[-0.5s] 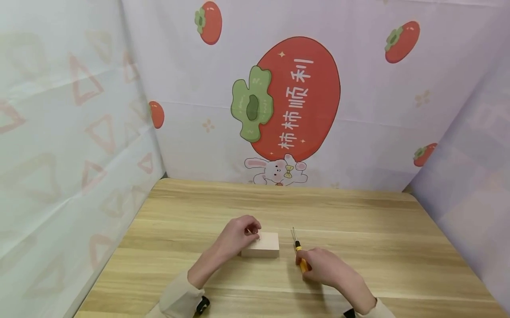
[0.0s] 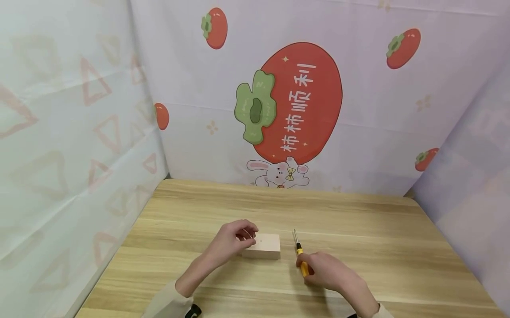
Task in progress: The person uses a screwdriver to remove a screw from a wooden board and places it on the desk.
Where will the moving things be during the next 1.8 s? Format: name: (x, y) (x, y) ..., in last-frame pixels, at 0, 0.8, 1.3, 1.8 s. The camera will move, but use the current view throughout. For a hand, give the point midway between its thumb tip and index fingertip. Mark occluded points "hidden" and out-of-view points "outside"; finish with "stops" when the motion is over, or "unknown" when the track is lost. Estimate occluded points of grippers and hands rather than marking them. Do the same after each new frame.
small metal screw: (249, 235) (238, 252) (241, 260) (240, 270)
left hand: (257, 238) (248, 255) (244, 263) (242, 274)

